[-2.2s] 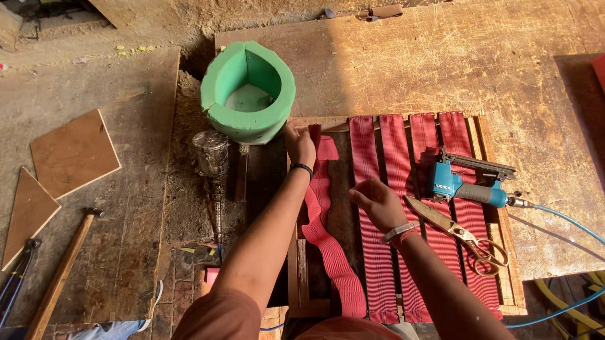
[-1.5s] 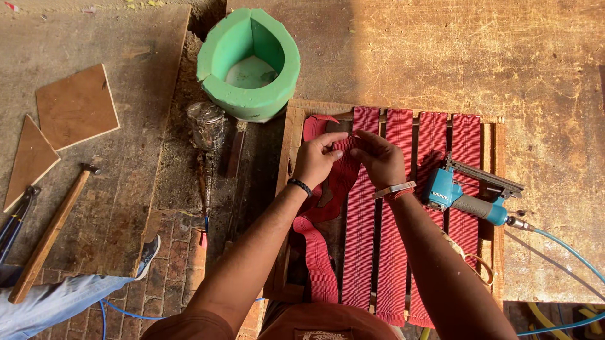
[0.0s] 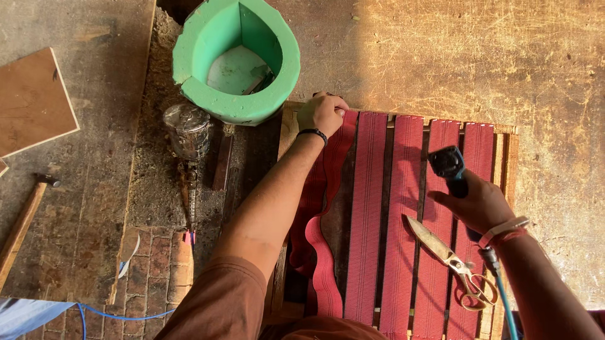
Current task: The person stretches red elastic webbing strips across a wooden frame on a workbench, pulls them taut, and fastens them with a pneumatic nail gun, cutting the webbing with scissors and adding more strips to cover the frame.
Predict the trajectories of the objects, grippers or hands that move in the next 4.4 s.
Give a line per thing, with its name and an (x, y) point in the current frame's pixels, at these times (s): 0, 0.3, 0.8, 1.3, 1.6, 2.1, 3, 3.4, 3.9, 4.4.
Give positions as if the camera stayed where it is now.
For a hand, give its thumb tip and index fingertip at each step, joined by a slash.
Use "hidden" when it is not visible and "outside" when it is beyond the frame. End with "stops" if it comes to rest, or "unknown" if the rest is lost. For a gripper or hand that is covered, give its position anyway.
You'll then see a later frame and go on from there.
blue pneumatic nail gun: (459, 189) (395, 135) (370, 131) (367, 132) (360, 131) (345, 134) (428, 171) (428, 171) (428, 171) (428, 160)
red elastic webbing strip: (307, 208) (307, 208) (307, 208) (306, 196) (303, 201) (301, 209) (300, 229) (299, 229) (301, 222) (309, 202)
left hand: (342, 110)/(344, 107) (342, 107)/(344, 105) (342, 110)/(344, 110) (311, 113)/(309, 104) (308, 138)/(306, 134) (308, 143)/(305, 141) (324, 166)/(314, 160) (312, 169)/(314, 154) (318, 144)/(317, 139) (306, 108)/(307, 109)
right hand: (433, 197)/(448, 188) (381, 139)/(386, 143) (357, 133)/(361, 137) (353, 132)/(357, 136) (349, 130)/(353, 135) (337, 133)/(342, 142) (348, 177)/(356, 170) (331, 169)/(330, 155) (331, 146)/(332, 142) (406, 185)/(436, 162)

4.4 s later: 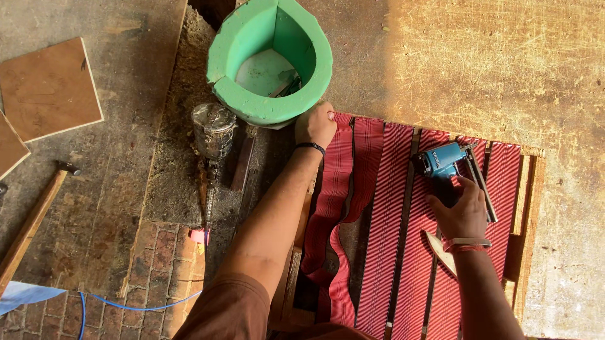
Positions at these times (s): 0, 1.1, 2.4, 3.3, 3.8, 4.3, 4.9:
blue pneumatic nail gun: (454, 174) (365, 137) (379, 155) (458, 195) (364, 141) (437, 152) (464, 175)
left hand: (330, 113)/(331, 113) (335, 114)/(332, 113) (325, 127)/(316, 132) (335, 137)/(322, 142) (333, 139)/(323, 141) (336, 141)/(325, 145) (329, 139)/(319, 143)
right hand: (428, 198)/(462, 177) (353, 145)/(357, 149) (365, 158)/(371, 161) (434, 202)/(447, 196) (353, 143)/(358, 148) (420, 161)/(433, 151) (437, 182)/(456, 161)

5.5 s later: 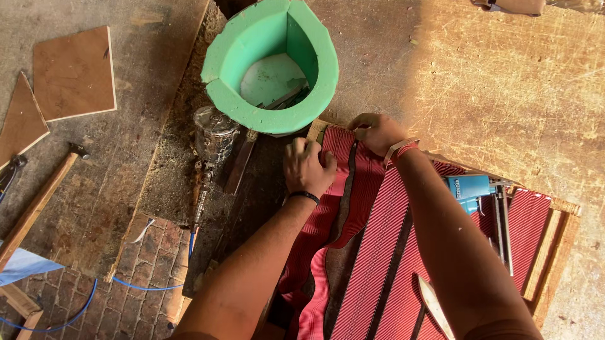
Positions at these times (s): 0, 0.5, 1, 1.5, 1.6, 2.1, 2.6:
right hand: (358, 133)/(352, 128) (345, 130)/(349, 129) (347, 134)/(349, 126) (345, 125)/(349, 124) stops

